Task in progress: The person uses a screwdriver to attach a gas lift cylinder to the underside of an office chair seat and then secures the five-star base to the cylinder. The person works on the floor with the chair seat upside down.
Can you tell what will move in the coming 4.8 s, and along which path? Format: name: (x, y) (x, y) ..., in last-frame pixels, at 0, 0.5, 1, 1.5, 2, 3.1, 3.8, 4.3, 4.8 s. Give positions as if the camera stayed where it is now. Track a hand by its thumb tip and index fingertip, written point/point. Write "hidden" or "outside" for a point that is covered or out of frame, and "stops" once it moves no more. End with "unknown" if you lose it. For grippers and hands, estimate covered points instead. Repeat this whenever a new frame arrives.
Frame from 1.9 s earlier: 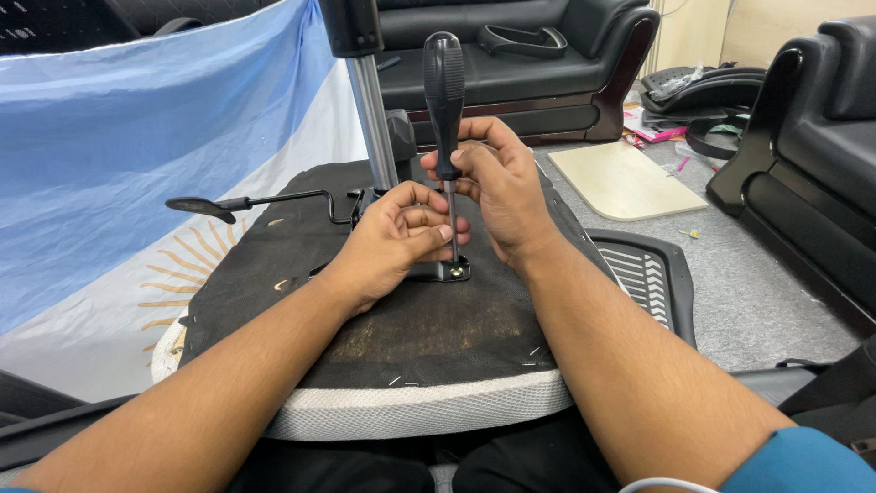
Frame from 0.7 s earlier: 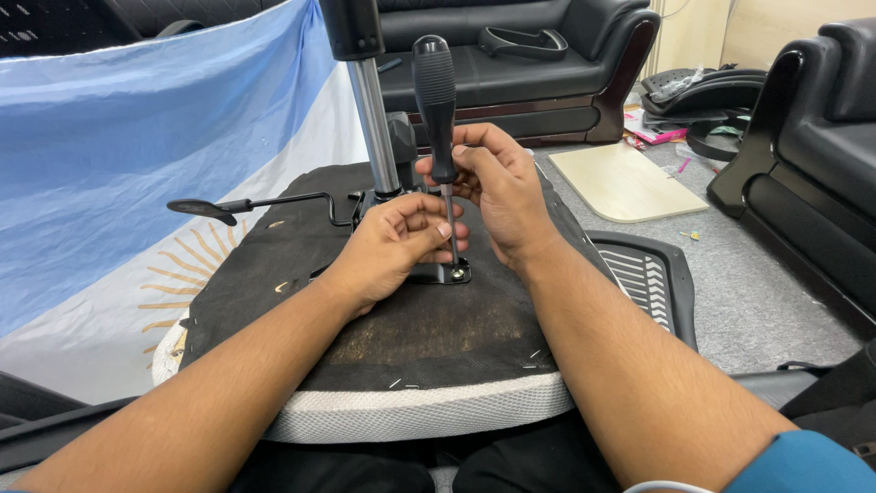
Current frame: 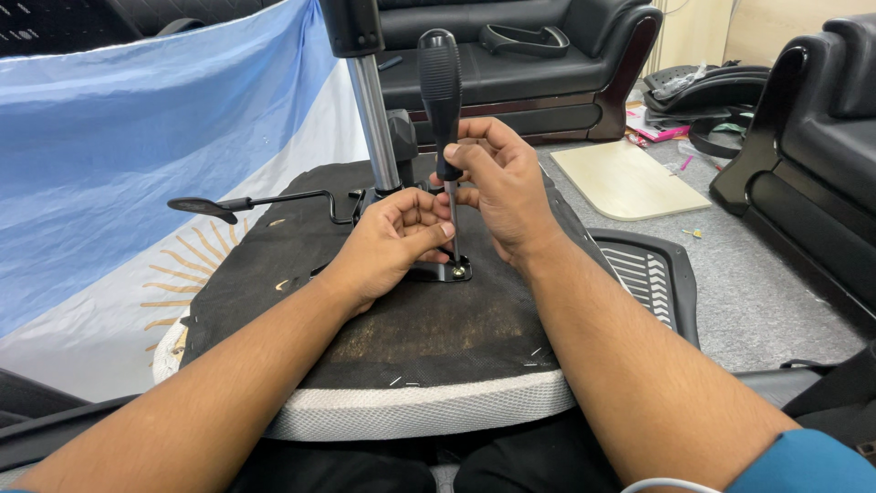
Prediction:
right hand: (453, 147)/(445, 136) (446, 143)/(437, 131) (449, 146)/(456, 125) (468, 138)/(449, 128) (433, 153)/(456, 124) (462, 139)/(445, 131) (431, 156)/(439, 131) (464, 139)/(443, 130) (443, 148)/(444, 128)

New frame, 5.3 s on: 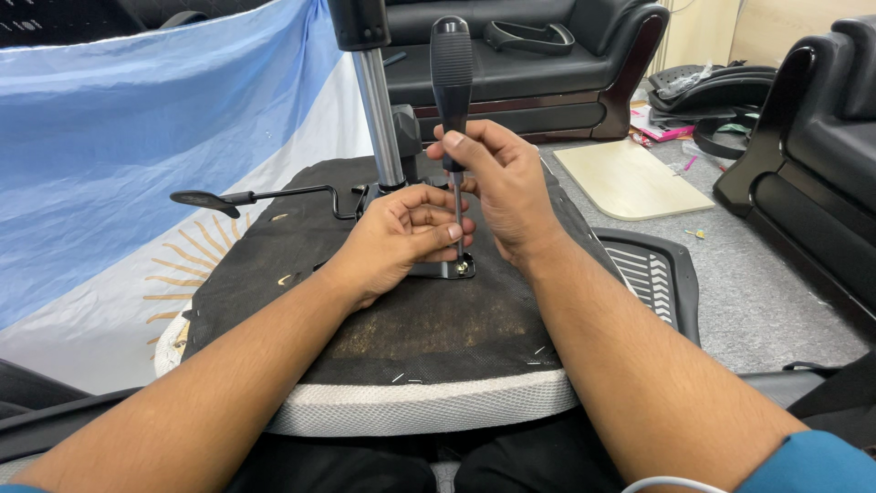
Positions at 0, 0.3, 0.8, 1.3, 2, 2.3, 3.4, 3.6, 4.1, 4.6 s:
right hand: (453, 138)/(439, 135) (436, 150)/(440, 131) (463, 139)/(439, 136) (439, 153)/(457, 120) (461, 133)/(449, 137) (438, 149)/(442, 144) (443, 148)/(451, 130) (463, 139)/(446, 139) (440, 149)/(446, 133) (463, 136)/(439, 142)

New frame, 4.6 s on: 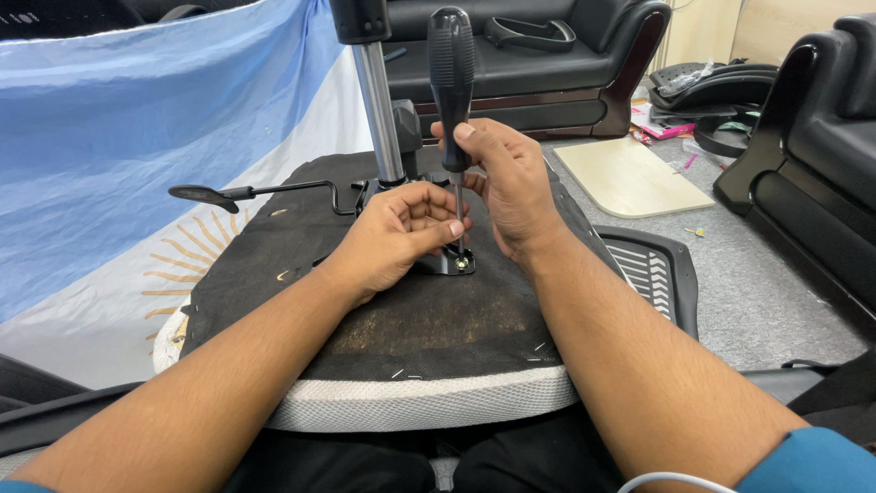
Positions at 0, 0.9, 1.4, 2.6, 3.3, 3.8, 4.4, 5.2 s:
right hand: (467, 132)/(443, 139) (456, 130)/(439, 134) (433, 151)/(450, 110) (440, 148)/(447, 129) (473, 127)/(446, 131) (440, 143)/(459, 106) (453, 139)/(452, 130) (454, 143)/(448, 135)

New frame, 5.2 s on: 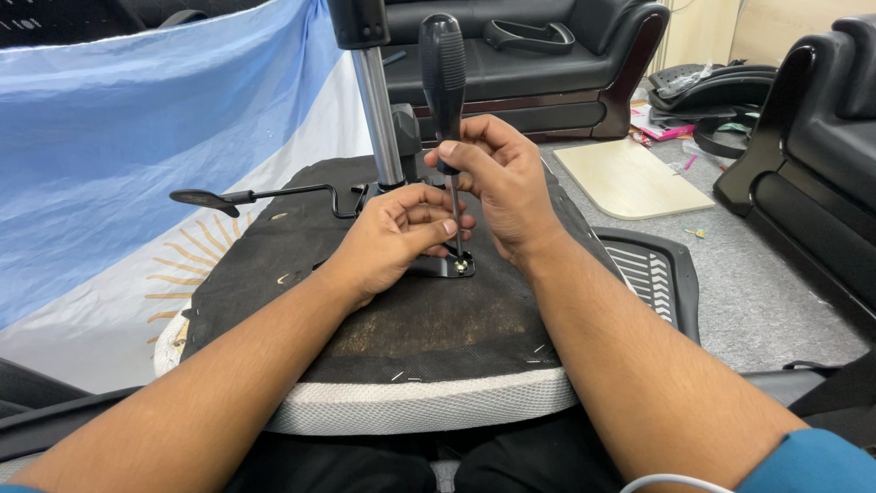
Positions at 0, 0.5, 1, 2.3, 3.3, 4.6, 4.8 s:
right hand: (450, 145)/(445, 137) (439, 140)/(435, 141) (450, 141)/(434, 139) (459, 148)/(438, 132) (463, 142)/(448, 138) (445, 141)/(441, 120) (440, 152)/(456, 111)

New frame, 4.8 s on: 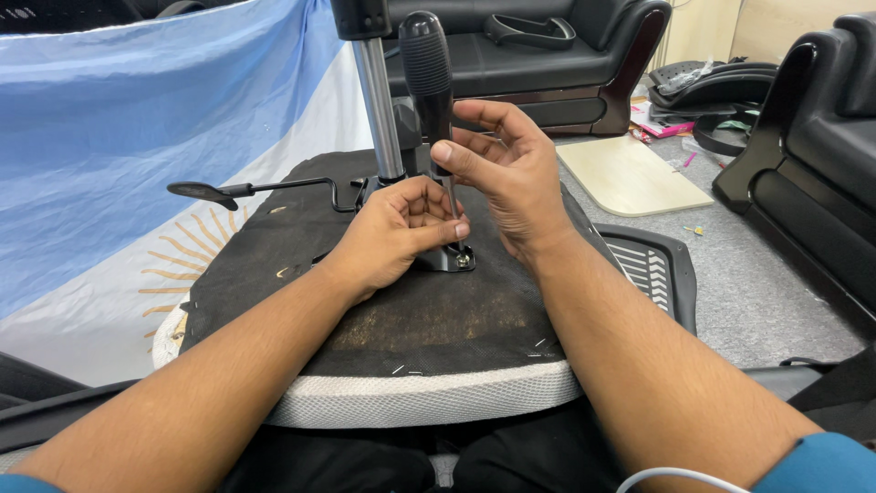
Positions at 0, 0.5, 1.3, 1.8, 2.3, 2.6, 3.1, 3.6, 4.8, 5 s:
left hand: (464, 227)/(459, 215) (456, 219)/(465, 209) (459, 215)/(460, 202) (451, 209)/(460, 193) (455, 214)/(462, 206) (456, 213)/(461, 205) (451, 211)/(468, 191) (458, 212)/(467, 199) (456, 210)/(459, 198) (457, 211)/(456, 200)
right hand: (443, 149)/(459, 108) (449, 140)/(454, 122) (437, 156)/(455, 120) (445, 150)/(451, 131) (444, 149)/(439, 131) (431, 160)/(438, 134) (459, 146)/(440, 131) (430, 162)/(439, 138) (437, 153)/(454, 118) (442, 148)/(457, 125)

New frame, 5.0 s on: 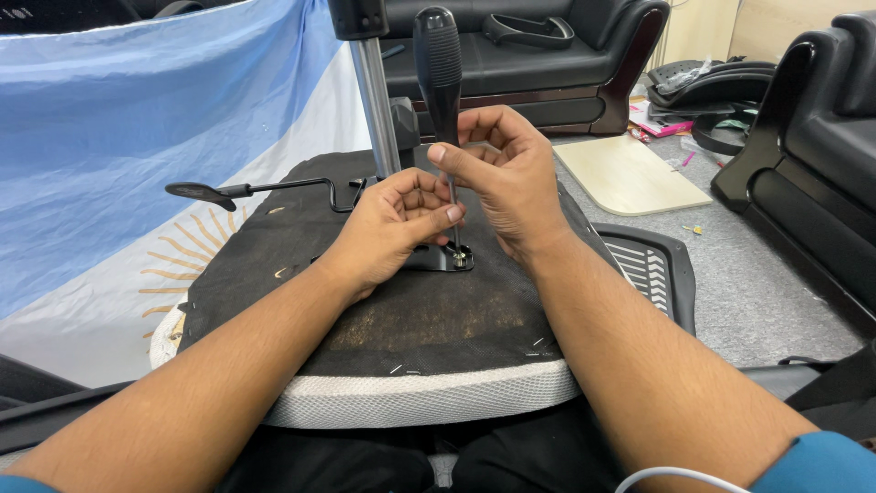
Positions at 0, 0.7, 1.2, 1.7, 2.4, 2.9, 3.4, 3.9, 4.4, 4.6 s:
black-handled screwdriver: (446, 127) (452, 130) (446, 130) (447, 127) (453, 126) (454, 125) (455, 125) (461, 126) (505, 130) (511, 134)
small brass screw: (458, 256) (458, 256) (458, 256) (458, 256) (458, 256) (458, 256) (458, 256) (455, 259) (453, 248) (453, 225)
left hand: (454, 210)/(453, 199) (456, 216)/(463, 208) (460, 222)/(453, 212) (455, 219)/(464, 201) (450, 214)/(461, 194) (455, 215)/(463, 200) (447, 258)/(461, 237) (460, 273)/(462, 249) (458, 262)/(458, 234) (447, 225)/(451, 202)
right hand: (439, 147)/(454, 124) (428, 155)/(435, 135) (447, 148)/(448, 122) (462, 144)/(439, 123) (463, 137)/(438, 125) (432, 153)/(438, 116) (441, 143)/(444, 113) (448, 137)/(453, 113) (497, 105)/(511, 105) (509, 110)/(516, 117)

